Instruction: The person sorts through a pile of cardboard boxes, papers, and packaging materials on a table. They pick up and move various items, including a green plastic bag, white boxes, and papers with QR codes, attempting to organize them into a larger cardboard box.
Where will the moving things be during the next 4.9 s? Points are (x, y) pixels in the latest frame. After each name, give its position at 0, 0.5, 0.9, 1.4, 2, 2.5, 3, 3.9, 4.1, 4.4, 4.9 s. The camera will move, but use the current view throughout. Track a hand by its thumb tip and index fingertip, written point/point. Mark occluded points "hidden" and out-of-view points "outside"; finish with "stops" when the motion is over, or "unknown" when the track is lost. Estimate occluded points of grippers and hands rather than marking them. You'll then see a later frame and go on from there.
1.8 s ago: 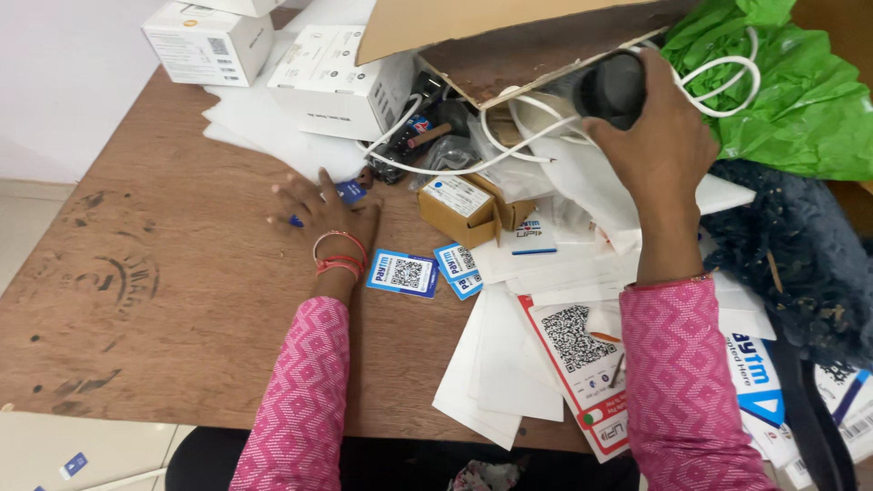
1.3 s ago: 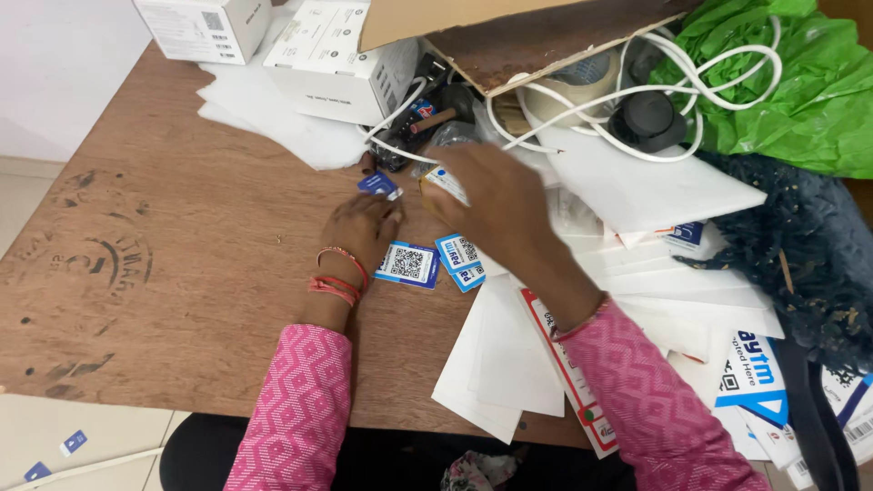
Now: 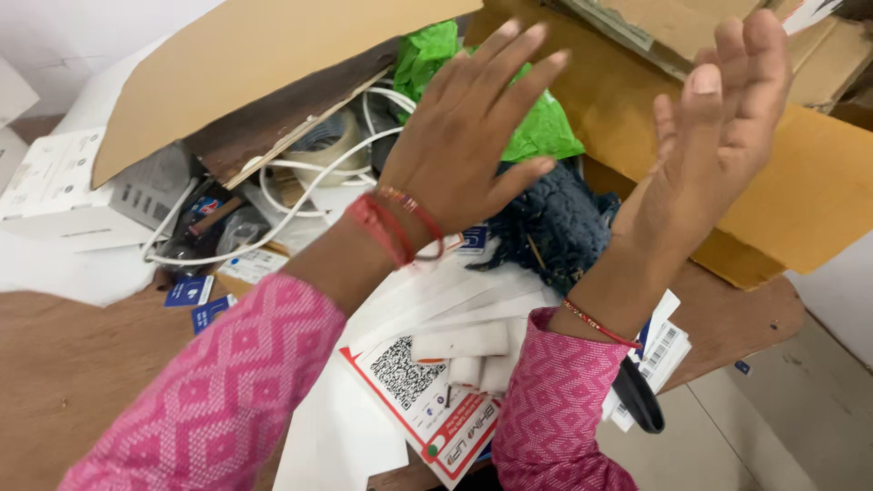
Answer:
large open cardboard box: (737, 41) (782, 34) (801, 52) (70, 128) outside outside outside stops
small brown carton: (255, 269) (255, 269) (255, 269) (255, 269) (255, 269) (255, 269) (264, 288) (227, 316) (229, 315) (234, 314) (223, 308)
left hand: (549, 160)/(554, 47) (630, 86)/(700, 69) (671, 59)/(693, 35) (318, 164)/(309, 151) outside outside (233, 416)/(183, 365) (183, 322)/(231, 294) (177, 320)/(238, 294) (171, 321)/(182, 290) (204, 311)/(199, 283)
right hand: (682, 68)/(743, 28) (726, 79)/(772, 81) (712, 101)/(673, 74) (409, 141)/(347, 117) outside outside (212, 299)/(199, 253) (218, 365)/(166, 285) (218, 360)/(179, 278) (214, 376)/(160, 292) (213, 358)/(176, 287)

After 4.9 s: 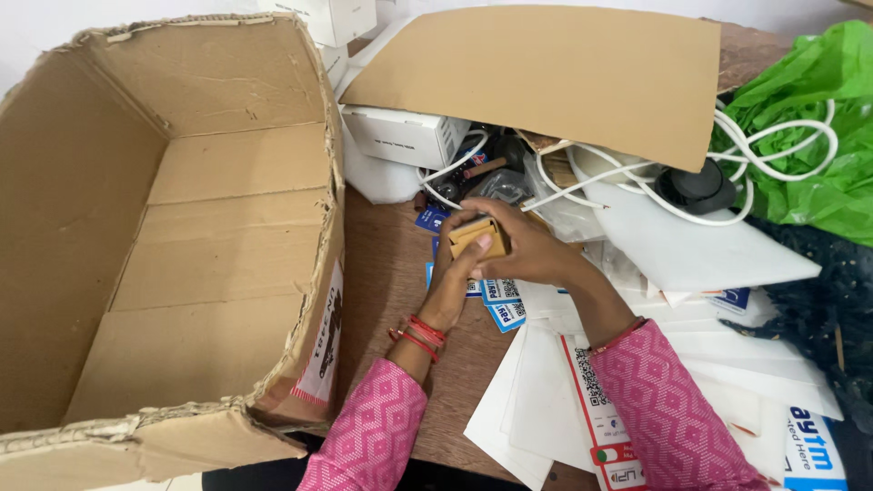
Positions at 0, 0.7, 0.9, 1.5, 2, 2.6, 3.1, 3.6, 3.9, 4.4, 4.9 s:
large open cardboard box: (177, 245) (177, 245) (210, 287) (220, 292) (195, 288) (198, 264) stops
small brown carton: (476, 240) (192, 269) (228, 322) (261, 178) (282, 177) (268, 147) stops
small brown carton with white label: (551, 236) (551, 236) (551, 236) (551, 236) (551, 236) (550, 255) (541, 206) (545, 240) (570, 155) (203, 60) (235, 154)
left hand: (484, 236)/(475, 211) (240, 284)/(217, 224) (255, 336)/(242, 277) (284, 194)/(272, 149) (279, 173)/(298, 126) (534, 250)/(531, 235) (571, 242)/(518, 181) (570, 257)/(524, 189) (569, 216)/(553, 127) (206, 142)/outside (229, 308)/(208, 248)
right hand: (476, 279)/(464, 206) (289, 391)/(260, 246) (350, 456)/(360, 415) (383, 424)/(412, 374) (383, 412)/(416, 375) (569, 259)/(561, 250) (567, 235)/(570, 186) (576, 230)/(571, 206) (576, 177)/(580, 120) (218, 145)/outside (241, 169)/(186, 128)

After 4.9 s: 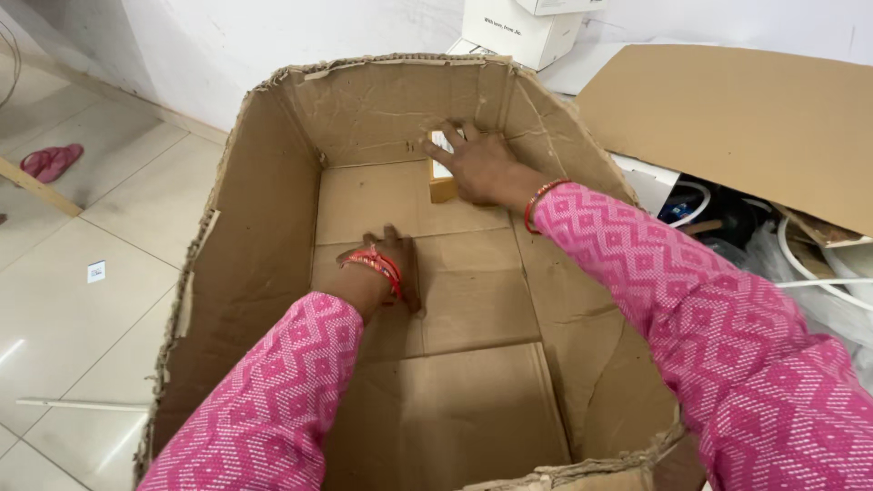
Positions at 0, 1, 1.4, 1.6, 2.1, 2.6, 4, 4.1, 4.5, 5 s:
large open cardboard box: (416, 280) (355, 292) (355, 257) stops
bunch of small Paytm QR cards: (717, 383) (717, 383) (717, 383) (717, 383) (728, 382) (740, 381) (568, 270) (572, 272) (583, 272) (571, 280)
small blue SIM card: (616, 283) (616, 283) (616, 283) (616, 283) (616, 283) (616, 283) (616, 283) (616, 283) (616, 283) (656, 284)
left hand: (417, 311)/(401, 247) (443, 250)/(428, 210) (516, 213)/(511, 198) (604, 178)/(604, 162) (784, 301)/(775, 292) (737, 410)/(746, 321) (556, 237)/(581, 244) (556, 237)/(583, 245) (598, 242)/(600, 249) (561, 245)/(573, 256)
right hand: (455, 182)/(420, 136) (467, 168)/(477, 118) (559, 176)/(564, 148) (641, 260)/(650, 217) (778, 326)/(792, 317) (764, 358)/(756, 345) (641, 364)/(632, 300) (627, 354)/(622, 294) (656, 295)/(665, 279) (685, 310)/(679, 279)

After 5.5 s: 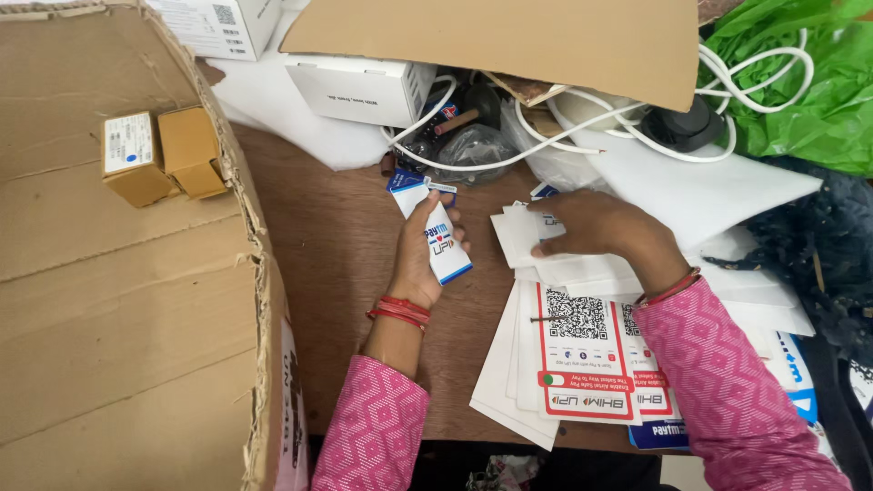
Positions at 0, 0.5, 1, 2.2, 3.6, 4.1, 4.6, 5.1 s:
bunch of small Paytm QR cards: (434, 232) (441, 233) (449, 236) (450, 239) (453, 236) (447, 242) (487, 238) (474, 243)
bunch of long white paper sheets: (600, 259) (644, 263) (673, 280) (681, 232) (673, 242) (707, 245) stops
left hand: (430, 191)/(445, 197) (438, 194)/(451, 201) (442, 194)/(458, 198) (465, 212)/(468, 203) (455, 195)/(466, 198) (422, 191)/(448, 195) (494, 218)/(507, 222) (482, 220)/(491, 215)
right hand: (537, 252)/(529, 203) (512, 254)/(504, 235) (513, 222)/(518, 211) (559, 184)/(543, 160) (508, 214)/(508, 204) (467, 273)/(456, 216) (488, 302)/(483, 180) (530, 236)/(521, 194)

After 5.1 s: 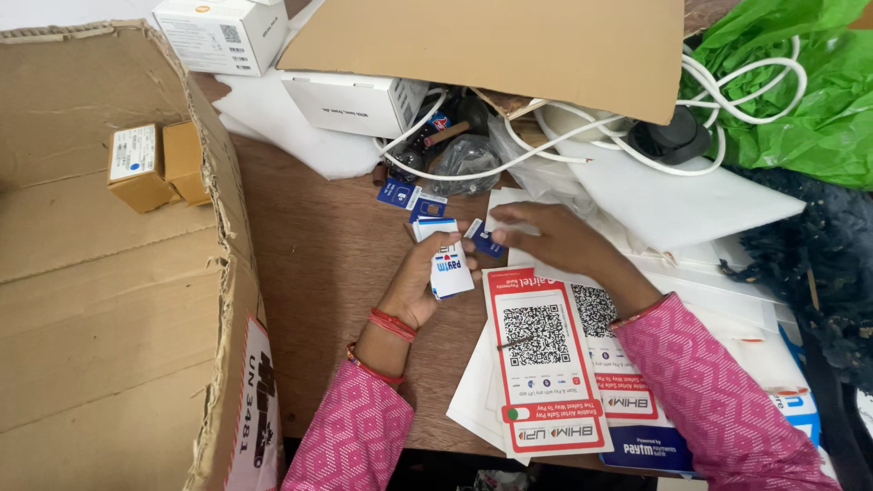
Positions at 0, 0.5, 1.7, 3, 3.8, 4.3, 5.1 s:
bunch of small Paytm QR cards: (445, 258) (437, 256) (433, 251) (432, 242) (427, 245) (423, 248) (412, 220)
bunch of long white paper sheets: (641, 266) (574, 238) (505, 320) stops
left hand: (454, 235)/(466, 230) (443, 226)/(453, 222) (440, 220)/(449, 220) (440, 220)/(453, 219) (441, 219)/(451, 220) (440, 223)/(447, 218) (397, 201)/(431, 198)
right hand: (501, 251)/(495, 210) (531, 214)/(569, 229) (528, 222)/(517, 183) (568, 203)/(565, 182) (536, 241)/(539, 202) (524, 243)/(515, 186) (432, 233)/(432, 182)

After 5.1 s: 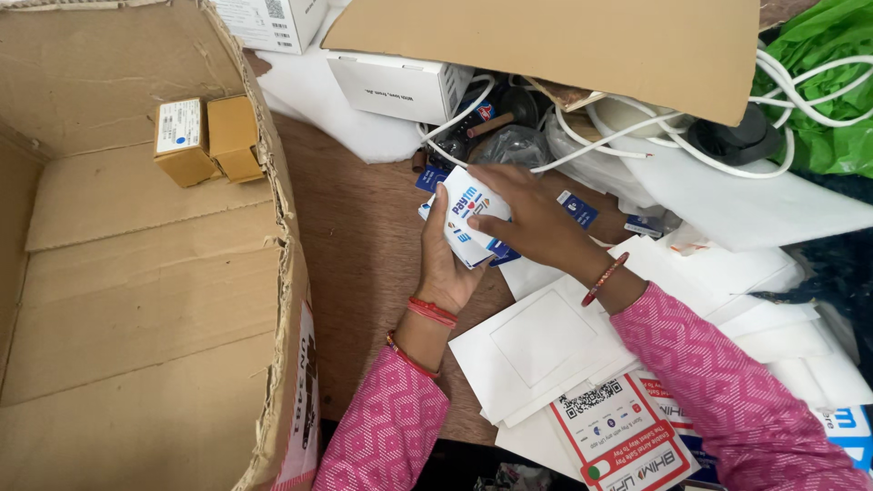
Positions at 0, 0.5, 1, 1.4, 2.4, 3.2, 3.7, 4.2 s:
bunch of small Paytm QR cards: (467, 215) (480, 241) (466, 237) (446, 232) (453, 206) (500, 310) stops
bunch of long white paper sheets: (546, 344) (546, 344) (641, 247) (627, 256) (668, 133) (530, 138) (815, 122) (176, 295)
left hand: (438, 189)/(471, 186) (450, 195)/(470, 196) (420, 189)/(443, 188) (398, 186)/(425, 180) (473, 216)/(428, 184) (527, 223)/(466, 174) (727, 139)/(608, 26) (28, 28)/outside
right hand: (475, 225)/(475, 170) (564, 332)/(517, 258) (559, 243)/(555, 211) (524, 293)/(515, 240) (724, 99)/(710, 141) (527, 198)/(525, 185) (699, 136)/(714, 70) (207, 357)/(204, 195)

